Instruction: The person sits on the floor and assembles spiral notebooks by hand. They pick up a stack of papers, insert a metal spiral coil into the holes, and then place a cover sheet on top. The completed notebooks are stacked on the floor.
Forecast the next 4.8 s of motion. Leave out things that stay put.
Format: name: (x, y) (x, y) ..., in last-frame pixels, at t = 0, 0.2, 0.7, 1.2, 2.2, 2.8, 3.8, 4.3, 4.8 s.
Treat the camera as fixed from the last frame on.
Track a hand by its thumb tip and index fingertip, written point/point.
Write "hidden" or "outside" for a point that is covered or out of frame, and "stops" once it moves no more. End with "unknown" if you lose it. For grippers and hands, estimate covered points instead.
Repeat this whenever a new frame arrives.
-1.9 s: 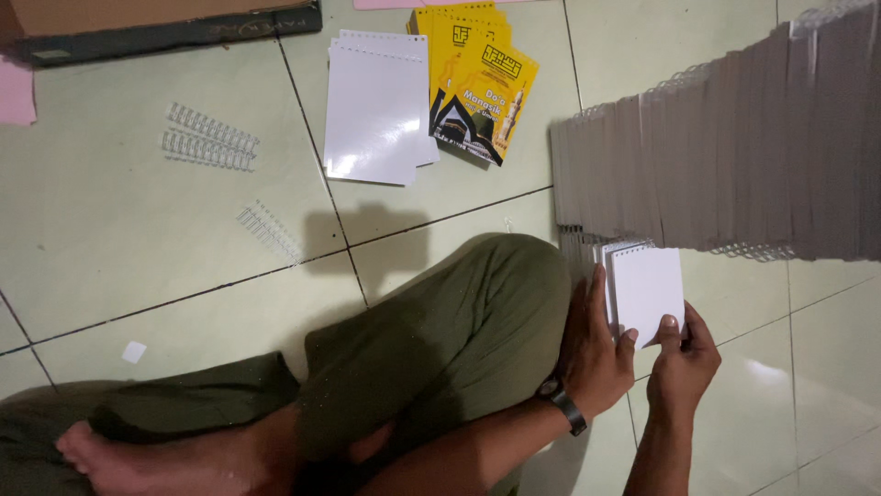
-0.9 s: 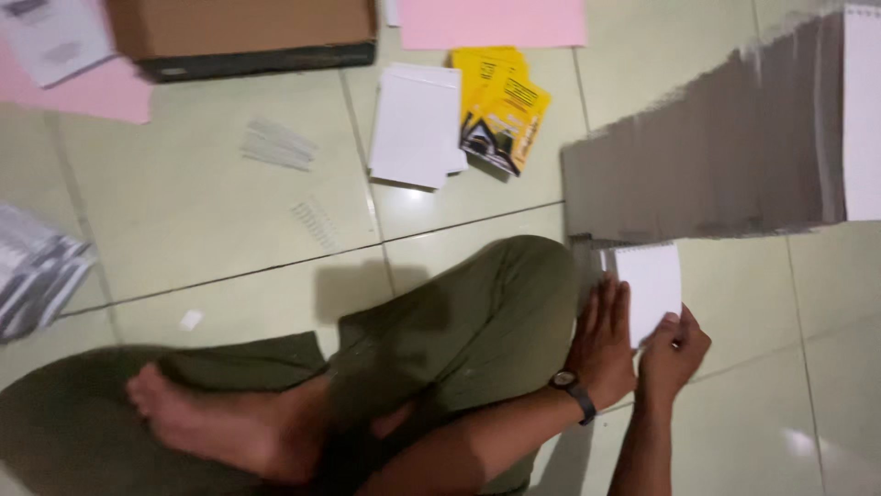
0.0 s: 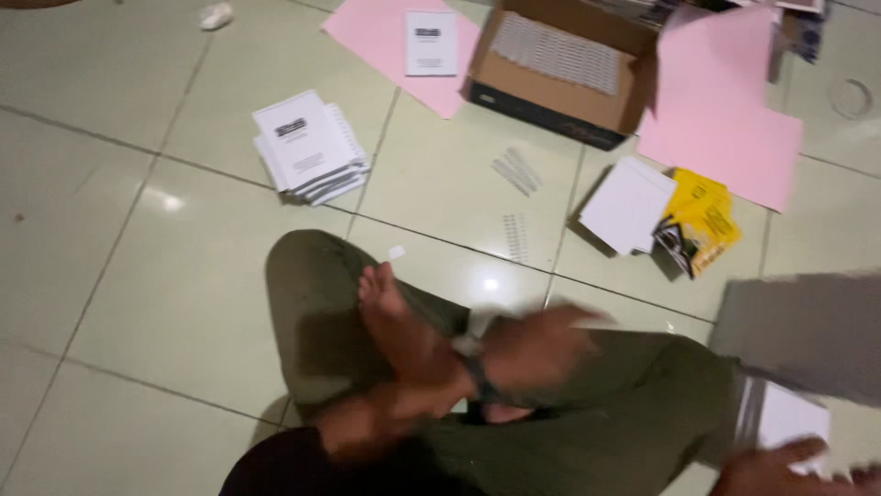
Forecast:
stack of punched white printed pages: (300, 141) (300, 141) (293, 136) (282, 134) (445, 168) (462, 197) (492, 273) (501, 285) (491, 286)
yellow printed cover sheet: (698, 237) (698, 237) (698, 237) (698, 237) (698, 237) (698, 237) (698, 228) (674, 204) (495, 280)
left hand: (526, 337)/(536, 321) (369, 205)/(375, 177) (294, 194)/(302, 151) (264, 158)/(227, 126) (431, 177)/(425, 149) (451, 191)/(451, 175) (482, 270)/(476, 253) (496, 280)/(489, 254) (482, 270)/(482, 253)

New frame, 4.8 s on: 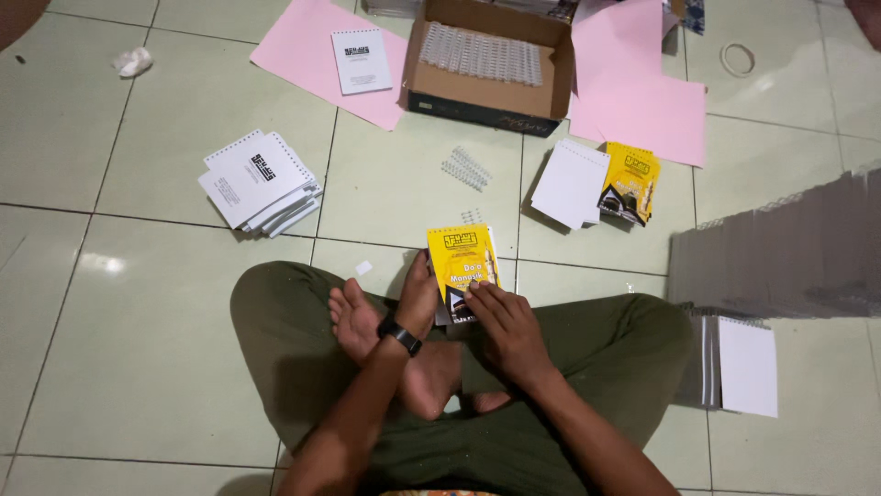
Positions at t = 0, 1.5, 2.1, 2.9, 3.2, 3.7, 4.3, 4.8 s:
stack of punched white printed pages: (463, 278) (455, 272) (448, 271) (411, 180) (408, 188) (404, 181) (422, 246) (397, 287)
blank white cover sheet: (567, 186) (570, 182) (452, 264) (412, 188) (411, 197) (406, 191) (422, 249) (397, 286)
left hand: (452, 265)/(449, 249) (445, 260)/(434, 245) (440, 258)/(426, 242) (397, 197)/(379, 169) (394, 192)/(377, 175) (394, 188)/(381, 179) (421, 234)/(384, 220) (391, 281)/(370, 257)
right hand: (482, 322)/(464, 295) (568, 221)/(561, 216) (460, 312)/(460, 280) (417, 202)/(432, 181) (419, 204)/(425, 198) (415, 200)/(423, 192) (437, 256)/(447, 234) (475, 240)/(484, 228)

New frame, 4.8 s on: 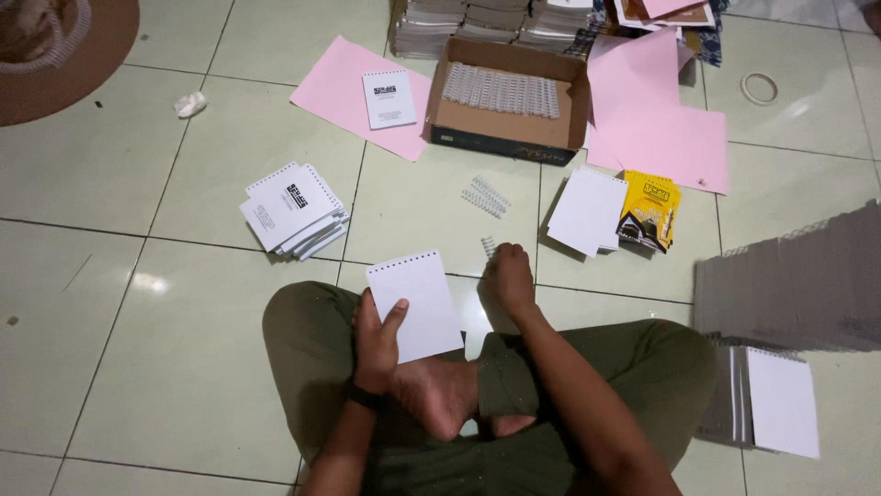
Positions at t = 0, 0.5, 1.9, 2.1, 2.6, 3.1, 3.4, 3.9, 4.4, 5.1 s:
stack of punched white printed pages: (414, 306) (406, 301) (356, 336) (362, 334) (369, 342) (372, 347) (371, 347) (375, 346) (363, 342) (385, 338)
blank white cover sheet: (414, 306) (406, 301) (355, 336) (362, 334) (369, 342) (372, 347) (371, 347) (375, 346) (363, 343) (384, 339)
white wire binding coil: (491, 251) (477, 275) (453, 275) (455, 274) (451, 270) (452, 278) (464, 290) (471, 266) (476, 245) (471, 263)
white wire binding coil: (487, 252) (473, 276) (449, 277) (450, 276) (446, 272) (446, 278) (458, 290) (465, 266) (467, 246) (467, 262)
left hand: (409, 300)/(390, 278) (393, 296)/(387, 273) (340, 335)/(334, 312) (347, 332)/(343, 309) (352, 338)/(348, 318) (355, 342)/(351, 319) (356, 343)/(352, 322) (360, 345)/(358, 328) (347, 337)/(342, 312) (370, 334)/(364, 306)
right hand: (492, 263)/(501, 252) (480, 305)/(512, 260) (485, 290)/(506, 274) (471, 282)/(475, 279) (465, 291)/(453, 241) (460, 303)/(452, 248) (455, 316)/(476, 243) (479, 283)/(479, 280) (490, 261)/(493, 226) (474, 277)/(481, 267)

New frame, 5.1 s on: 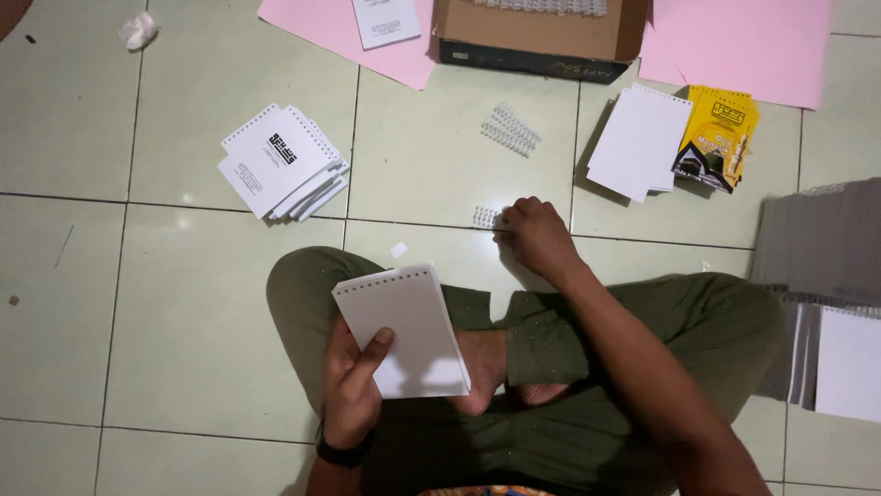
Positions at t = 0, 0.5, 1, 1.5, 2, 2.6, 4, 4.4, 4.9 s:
stack of punched white printed pages: (402, 333) (397, 348) (401, 351) (430, 355) (541, 400) (573, 435) (566, 466) (562, 455) (578, 464)
blank white cover sheet: (401, 335) (397, 349) (402, 352) (431, 358) (541, 401) (574, 437) (566, 466) (562, 455) (580, 467)
white wire binding coil: (496, 218) (493, 219) (508, 214) (526, 229) (685, 336) (596, 387) (600, 399) (603, 399) (621, 416)
white wire binding coil: (491, 222) (489, 222) (499, 217) (518, 235) stops
left hand: (384, 332)/(374, 295) (382, 350)/(366, 301) (386, 352)/(370, 298) (416, 350)/(376, 285) (519, 389)/(512, 351) (562, 419)/(556, 394) (550, 453)/(540, 428) (547, 441)/(548, 414) (564, 467)/(574, 418)
right hand: (500, 234)/(508, 222) (502, 231)/(509, 215) (532, 228)/(516, 212) (539, 224)/(526, 221) (682, 351)/(696, 310) (626, 408)/(627, 389) (628, 430)/(618, 420) (618, 425)/(602, 381) (599, 421)/(602, 415)

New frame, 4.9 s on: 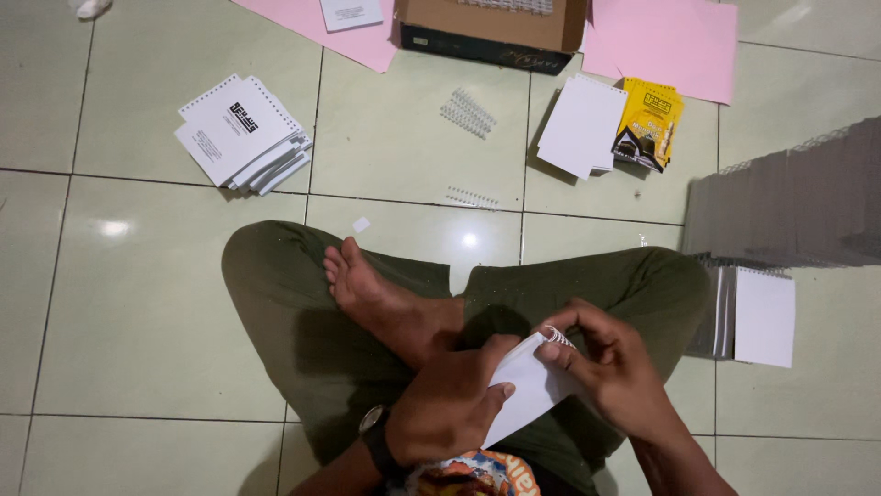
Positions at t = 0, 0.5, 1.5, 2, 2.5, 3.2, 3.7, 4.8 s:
stack of punched white printed pages: (523, 387) (531, 384) (528, 370) (516, 383) (521, 391) (518, 387) (503, 375) (505, 385)
blank white cover sheet: (524, 390) (533, 387) (528, 375) (518, 386) (521, 393) (518, 390) (503, 378) (505, 393)
white wire binding coil: (559, 338) (565, 342) (558, 351) (551, 352) (555, 351) (561, 349) (544, 339) (543, 368)
left hand: (510, 390)/(520, 349) (512, 390)/(524, 353) (499, 389)/(520, 359) (499, 397)/(510, 365) (505, 398)/(515, 358) (502, 385)/(515, 345) (480, 371)/(483, 348) (481, 433)/(496, 385)
right hand: (541, 348)/(543, 342) (549, 349)/(546, 345) (547, 356)/(539, 343) (536, 358)/(540, 350) (539, 361)/(547, 363) (546, 362)/(555, 356) (541, 362)/(553, 359) (547, 386)/(558, 366)

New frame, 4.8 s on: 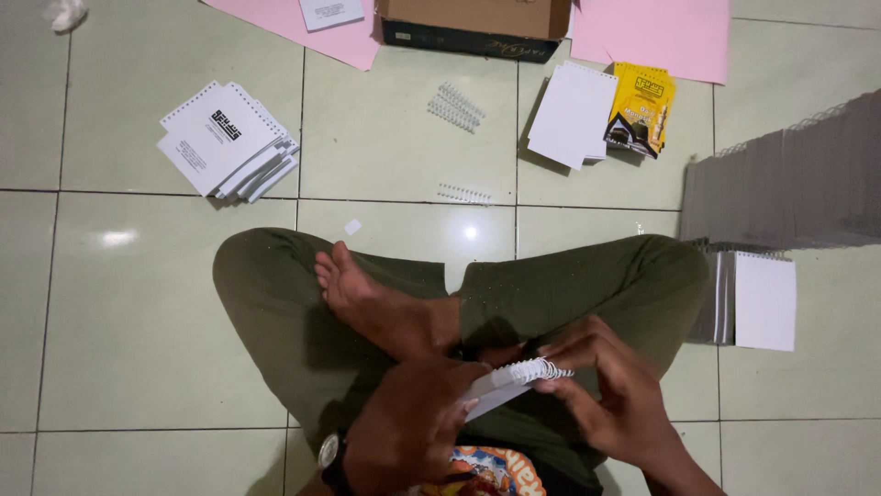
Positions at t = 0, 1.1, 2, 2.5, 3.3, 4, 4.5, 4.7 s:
stack of punched white printed pages: (498, 387) (521, 383) (499, 378) (490, 371) (484, 377) (502, 365) (539, 368) (543, 358)
blank white cover sheet: (498, 395) (519, 389) (496, 391) (492, 382) (484, 386) (501, 368) (539, 369) (544, 360)
white wire binding coil: (534, 369) (543, 391) (537, 367) (525, 334) (524, 352) (538, 336) (586, 341) (592, 324)
left hand: (476, 436)/(490, 387) (488, 402)/(508, 374) (464, 395)/(489, 365) (466, 381)/(498, 361) (458, 376)/(489, 359) (481, 363)/(493, 340) (521, 361)/(537, 345) (524, 364)/(534, 340)
right hand: (538, 388)/(549, 368) (553, 393)/(553, 389) (520, 373)/(524, 347) (523, 360)/(523, 332) (517, 368)/(518, 353) (536, 365)/(545, 345) (555, 331)/(559, 329) (575, 320)/(579, 311)

